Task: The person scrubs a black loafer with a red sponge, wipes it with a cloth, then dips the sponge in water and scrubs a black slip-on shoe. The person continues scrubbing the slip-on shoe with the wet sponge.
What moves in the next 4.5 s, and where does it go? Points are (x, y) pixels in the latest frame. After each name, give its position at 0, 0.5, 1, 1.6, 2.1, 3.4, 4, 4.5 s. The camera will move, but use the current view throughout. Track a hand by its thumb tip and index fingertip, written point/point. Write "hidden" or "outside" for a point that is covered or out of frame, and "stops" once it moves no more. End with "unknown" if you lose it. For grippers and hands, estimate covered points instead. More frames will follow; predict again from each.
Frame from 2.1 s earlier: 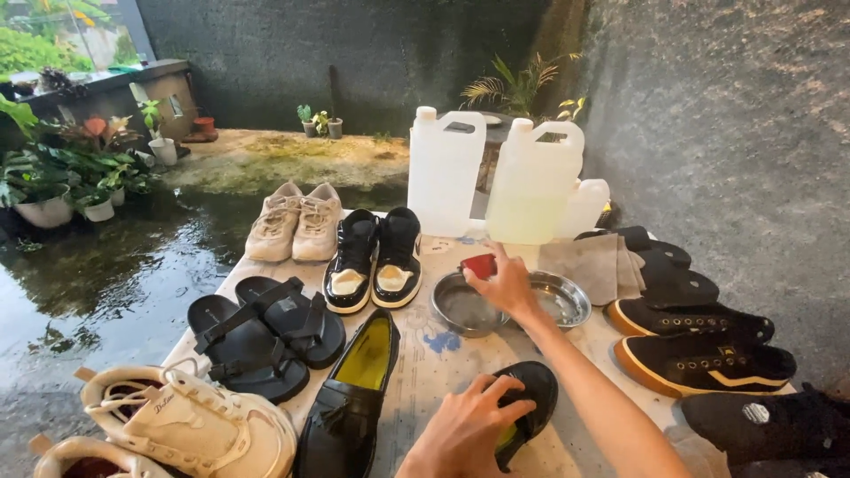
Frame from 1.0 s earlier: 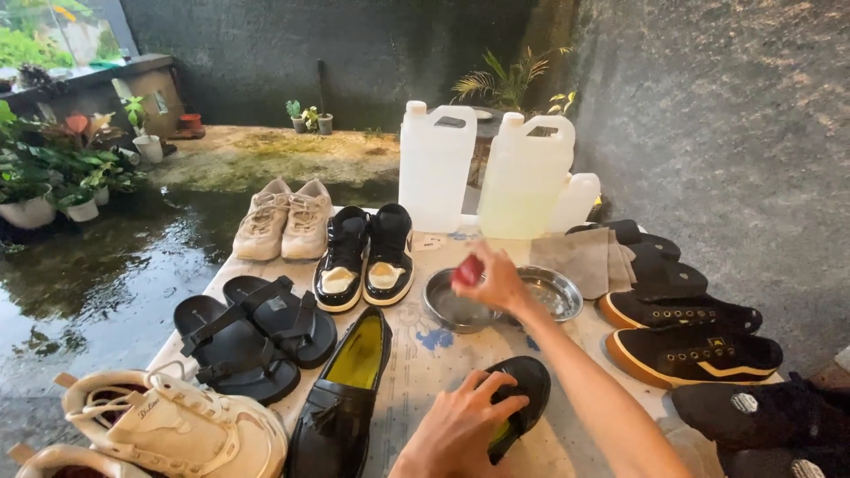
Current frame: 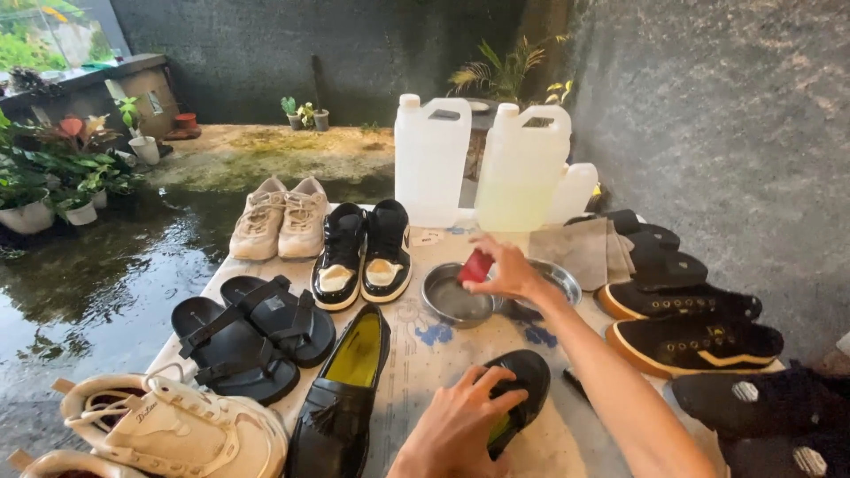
red-backed shoe brush: (477, 267) (477, 254) (472, 264) (492, 226) (472, 281) (496, 252) (529, 278) (525, 283)
right hand: (463, 290)/(466, 242) (458, 266)/(476, 228) (460, 269)/(463, 245) (481, 235)/(490, 211) (457, 296)/(462, 268) (476, 262)/(490, 242) (510, 286)/(531, 280) (509, 290)/(534, 284)

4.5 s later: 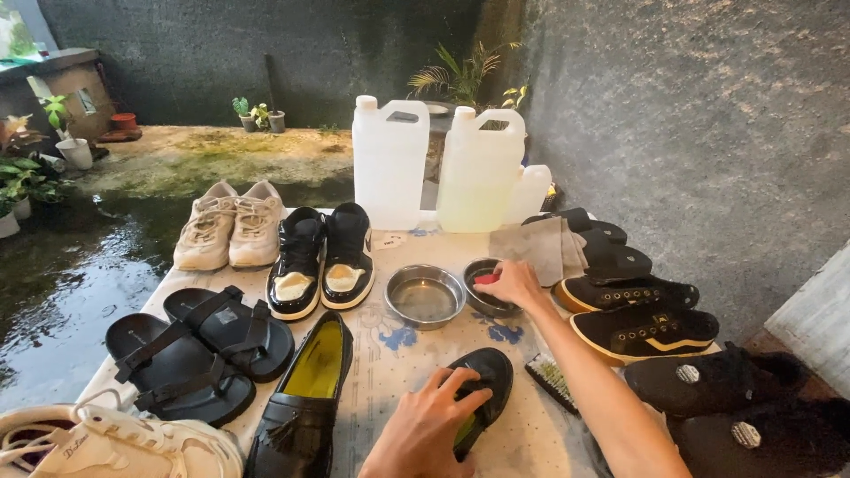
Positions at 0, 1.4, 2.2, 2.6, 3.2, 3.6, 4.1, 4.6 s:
red-backed shoe brush: (486, 280) (519, 210) (513, 246) (568, 181) (521, 216) (504, 266) (553, 173) (522, 224)
right hand: (472, 288)/(495, 281) (499, 218)/(512, 209) (496, 254)/(508, 255) (558, 174)/(559, 179) (507, 220)/(509, 215) (485, 272)/(502, 267) (536, 173)/(554, 154) (508, 226)/(514, 221)

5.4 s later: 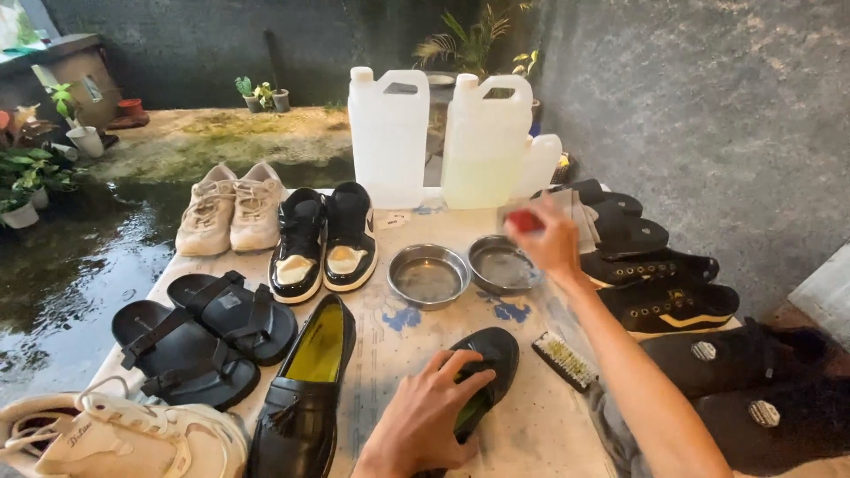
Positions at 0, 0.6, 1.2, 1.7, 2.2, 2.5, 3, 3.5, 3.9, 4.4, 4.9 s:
red-backed shoe brush: (525, 222) (516, 221) (526, 207) (593, 107) (530, 179) (511, 240) (525, 234) (555, 262) (554, 268) (557, 223) (526, 205)
black loafer with yellow insole: (477, 380) (477, 380) (477, 382) (478, 382) (478, 378) (473, 378) (478, 383) (463, 396) (444, 388) (439, 383) (438, 382)
left hand: (478, 438)/(493, 374) (482, 439)/(494, 374) (478, 439)/(493, 376) (478, 438)/(494, 377) (478, 435)/(493, 378) (477, 434)/(492, 373) (478, 439)/(496, 371) (456, 452)/(445, 403) (408, 427)/(448, 401) (467, 426)/(437, 390) (450, 398)/(429, 403)
right hand: (508, 223)/(510, 211) (499, 229)/(508, 214) (510, 209)/(520, 201) (572, 107)/(585, 92) (520, 181)/(518, 175) (499, 248)/(502, 246) (510, 235)/(514, 231) (598, 245)/(546, 248) (595, 256)/(526, 258) (536, 226)/(547, 212) (508, 212)/(526, 172)

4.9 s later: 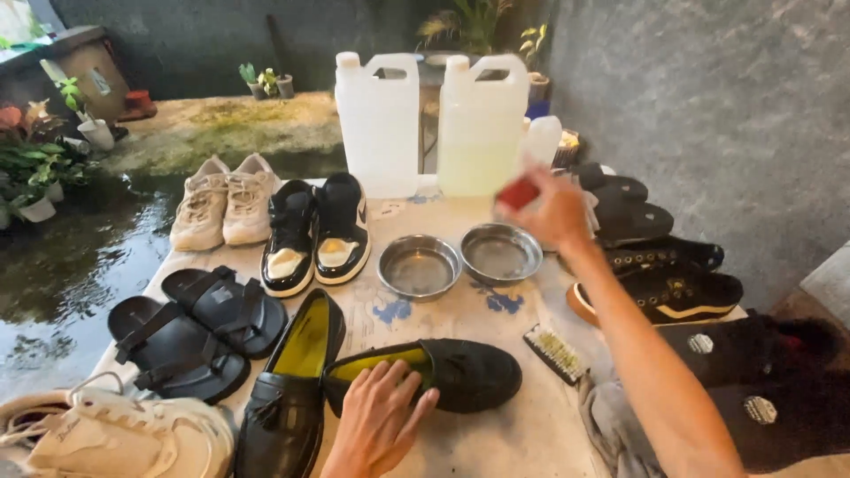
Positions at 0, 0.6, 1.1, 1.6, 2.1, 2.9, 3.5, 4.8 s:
red-backed shoe brush: (518, 194) (525, 256) (530, 290) (508, 341) (505, 344) (472, 355) (448, 361) (437, 341)
left hand: (435, 391)/(416, 395) (450, 358)/(440, 337) (465, 381)/(447, 317) (468, 395)/(452, 332) (464, 397)/(454, 335) (462, 408)/(439, 331) (439, 406)/(431, 331) (462, 409)/(401, 323)
right hand: (499, 201)/(519, 158) (505, 267)/(510, 227) (527, 308)/(523, 263) (492, 380)/(495, 321) (490, 384)/(492, 321) (453, 385)/(466, 322) (433, 405)/(441, 334) (426, 375)/(419, 315)

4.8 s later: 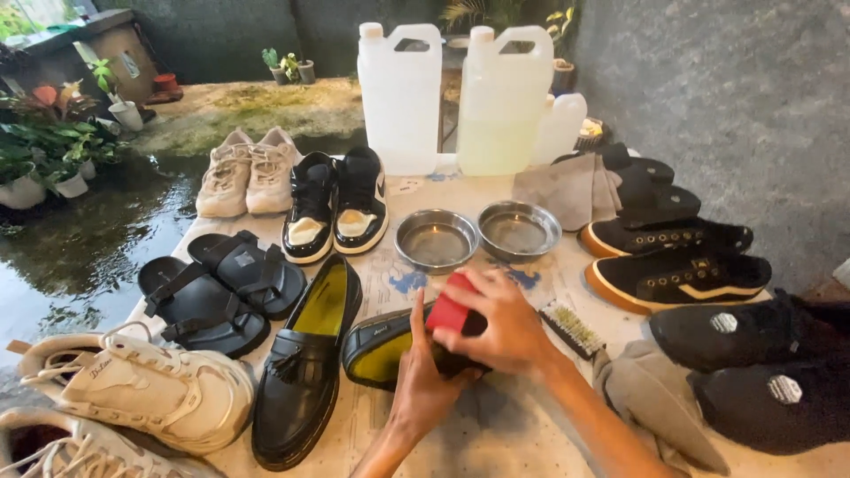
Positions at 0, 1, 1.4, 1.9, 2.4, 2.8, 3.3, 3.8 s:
red-backed shoe brush: (450, 305) (459, 331) (474, 298) (480, 283) (477, 328) (506, 305) (507, 311) (490, 323)
left hand: (473, 374)/(415, 290) (465, 371)/(427, 292) (478, 377)/(428, 292) (475, 374)/(427, 289) (472, 373)/(428, 293) (470, 383)/(429, 294) (470, 382)/(427, 289) (460, 389)/(425, 294)
right hand: (439, 336)/(433, 282) (442, 373)/(448, 305) (466, 344)/(461, 280) (464, 319)/(471, 261) (474, 366)/(468, 299) (483, 328)/(506, 280) (484, 332)/(509, 283) (472, 353)/(485, 292)

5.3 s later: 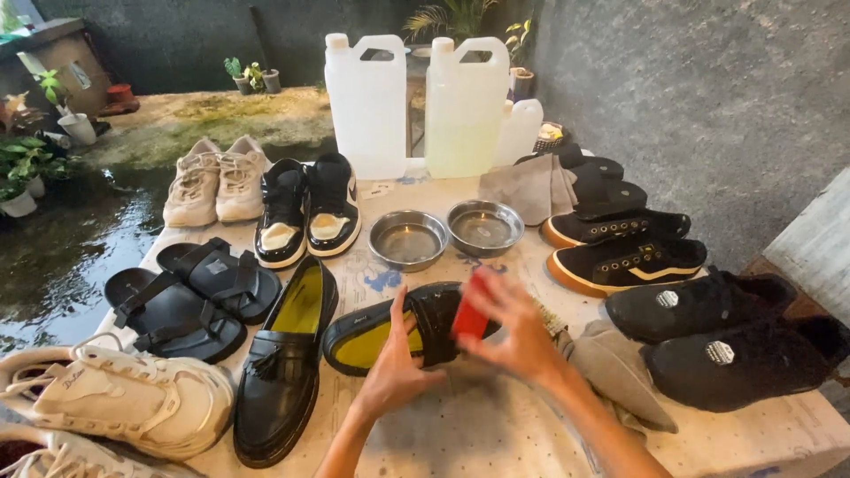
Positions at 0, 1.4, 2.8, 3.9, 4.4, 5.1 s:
red-backed shoe brush: (471, 307) (482, 325) (487, 310) (460, 317) (449, 334) (510, 295)
left hand: (447, 369)/(402, 284) (446, 329)/(401, 288) (438, 325)/(399, 288) (425, 317)/(403, 284) (422, 317)/(402, 286) (424, 308)/(399, 284)
right hand: (457, 340)/(462, 283) (466, 365)/(471, 303) (465, 337)/(484, 280) (446, 346)/(455, 288) (438, 376)/(437, 313) (489, 320)/(514, 267)

